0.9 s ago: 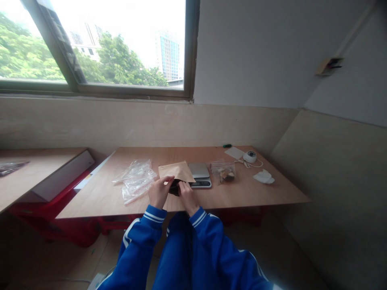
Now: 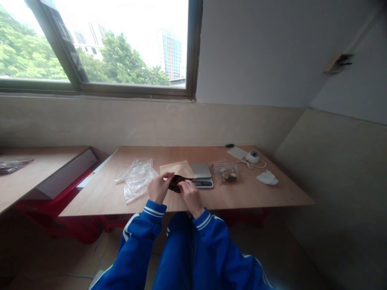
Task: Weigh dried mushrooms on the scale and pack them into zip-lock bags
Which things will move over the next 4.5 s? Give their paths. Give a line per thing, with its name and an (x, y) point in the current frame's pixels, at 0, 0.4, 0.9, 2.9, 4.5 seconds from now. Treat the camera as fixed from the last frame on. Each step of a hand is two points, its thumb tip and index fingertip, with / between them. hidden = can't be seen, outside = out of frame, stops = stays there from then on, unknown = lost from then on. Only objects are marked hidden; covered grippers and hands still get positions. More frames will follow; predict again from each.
handful of dark dried mushrooms: hidden (180, 183) (202, 167) stops
left hand: (173, 176)/(173, 175) (173, 175)/(173, 174) (167, 171)/(167, 170) (168, 179)/(169, 178) (165, 175)/(164, 174)
right hand: (181, 186)/(177, 185) (183, 186)/(180, 186) (202, 172)/(203, 170) unknown

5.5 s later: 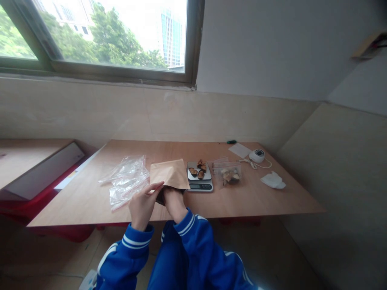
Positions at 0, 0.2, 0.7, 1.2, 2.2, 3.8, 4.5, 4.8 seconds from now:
pale dried mushroom slices: hidden hidden (182, 199) (191, 172) (193, 176) stops
tan dried mushroom slice: hidden hidden hidden hidden hidden hidden (192, 190) (214, 177)
left hand: (160, 187)/(161, 184) (161, 187)/(162, 184) (153, 179)/(153, 177) (151, 181)/(150, 179) (157, 186)/(157, 184) (165, 187)/(166, 183) (159, 181)/(159, 179) (157, 182)/(157, 180)
right hand: (163, 189)/(161, 183) (166, 192)/(162, 188) (188, 208)/(184, 200) (192, 178)/(189, 173) (213, 202)/(207, 201) (170, 183)/(164, 177) (194, 196)/(197, 187) (211, 177)/(213, 175)

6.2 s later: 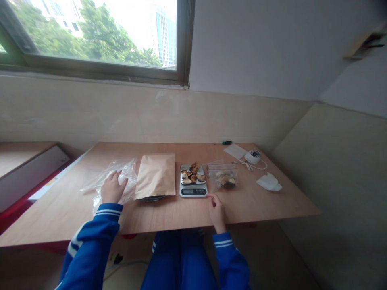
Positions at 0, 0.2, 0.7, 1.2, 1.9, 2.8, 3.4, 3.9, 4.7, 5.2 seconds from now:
clear zip-lock bag: (109, 179) (108, 179) (136, 188) (166, 220) (183, 221) (176, 211) (178, 199) (183, 184) (169, 186) (172, 184)
handful of dark dried mushrooms: (191, 176) (191, 176) (191, 176) (191, 176) (191, 176) (194, 176) (196, 170) (185, 174) hidden hidden
tan dried mushroom slice: (201, 178) (201, 178) (201, 178) (201, 178) (201, 178) (197, 177) (199, 170) hidden hidden hidden
left hand: (126, 179)/(122, 173) (122, 183)/(123, 181) (134, 183)/(132, 180) (174, 220)/(177, 207) (167, 227)/(169, 223) (166, 214)/(167, 215) (170, 201)/(171, 202) (176, 185)/(176, 185) (159, 191)/(158, 191) (165, 186)/(164, 187)
right hand: (211, 199)/(206, 196) (210, 199)/(206, 196) (195, 208)/(191, 202) (183, 220)/(180, 215) (198, 213)/(199, 219) (195, 182)/(194, 173) (197, 174)/(200, 166) (183, 181)/(186, 167) (194, 170)/(190, 166) (188, 160)/(187, 153)

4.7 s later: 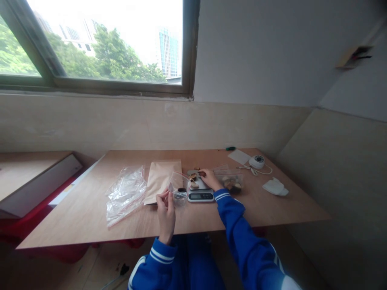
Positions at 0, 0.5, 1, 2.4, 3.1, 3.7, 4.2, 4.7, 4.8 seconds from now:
clear zip-lock bag: (180, 190) (182, 188) (178, 191) (179, 192) (183, 200) (190, 212) (192, 224) stops
left hand: (170, 194)/(169, 195) (175, 190)/(174, 191) (170, 193)/(169, 195) (170, 195)/(169, 196) (168, 197)/(168, 198) (167, 208)/(181, 199) (183, 212)/(184, 209) (169, 209)/(170, 210) (169, 210)/(170, 211)
right hand: (200, 175)/(197, 171) (195, 166)/(194, 159) (194, 174)/(194, 172) (192, 187)/(190, 179) (197, 180)/(192, 172) (207, 190)/(206, 193) (196, 210)/(195, 212) (217, 206)/(210, 208) (219, 206)/(211, 211)

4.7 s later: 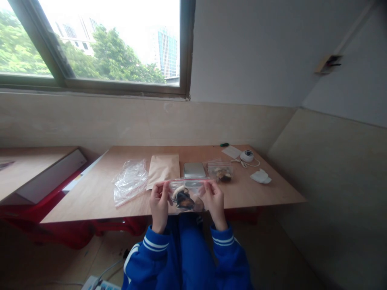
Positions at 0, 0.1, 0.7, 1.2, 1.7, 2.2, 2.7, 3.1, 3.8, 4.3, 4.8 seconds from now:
clear zip-lock bag: (186, 197) (186, 197) (187, 192) (189, 191) (179, 192) (182, 202) (183, 204) (179, 202) stops
left hand: (168, 183)/(169, 186) (168, 184)/(169, 187) (167, 187)/(168, 188) (169, 185)/(169, 185) (176, 184)/(176, 184) (175, 191)/(175, 190) (174, 188)/(175, 187) (168, 190)/(169, 186) (174, 194)/(173, 193) stops
right hand: (206, 182)/(201, 185) (207, 182)/(201, 187) (208, 182)/(205, 181) (210, 181)/(206, 182) (187, 187)/(184, 181) (180, 189)/(178, 193) (181, 185)/(178, 188) (181, 187)/(177, 192) (179, 188)/(177, 193) (180, 191)/(180, 194) (182, 194)/(182, 192)

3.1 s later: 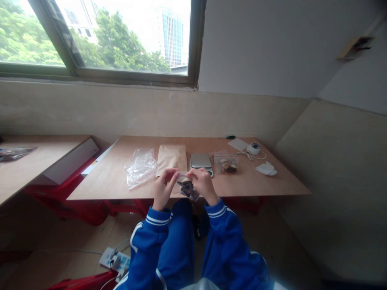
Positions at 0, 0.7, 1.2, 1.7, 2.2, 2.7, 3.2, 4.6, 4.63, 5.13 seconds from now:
clear zip-lock bag: (188, 187) (189, 187) (188, 189) (189, 189) (191, 189) (190, 191) (190, 191) (187, 189) (187, 190) (226, 177)
left hand: (178, 175)/(178, 172) (183, 179)/(183, 178) (182, 179)/(182, 178) (183, 179)/(183, 177) (186, 180)/(185, 178) (186, 182)/(186, 180) (187, 181)/(187, 179) (169, 174)/(175, 179) (169, 174)/(175, 179) (182, 176)/(187, 176)
right hand: (189, 174)/(186, 178) (189, 174)/(187, 178) (189, 176)/(189, 180) (191, 179)/(191, 177) (197, 176)/(195, 180) (193, 180)/(193, 181) (196, 177)/(193, 181) (205, 179)/(200, 183) (206, 179)/(201, 183) (238, 165)/(235, 169)

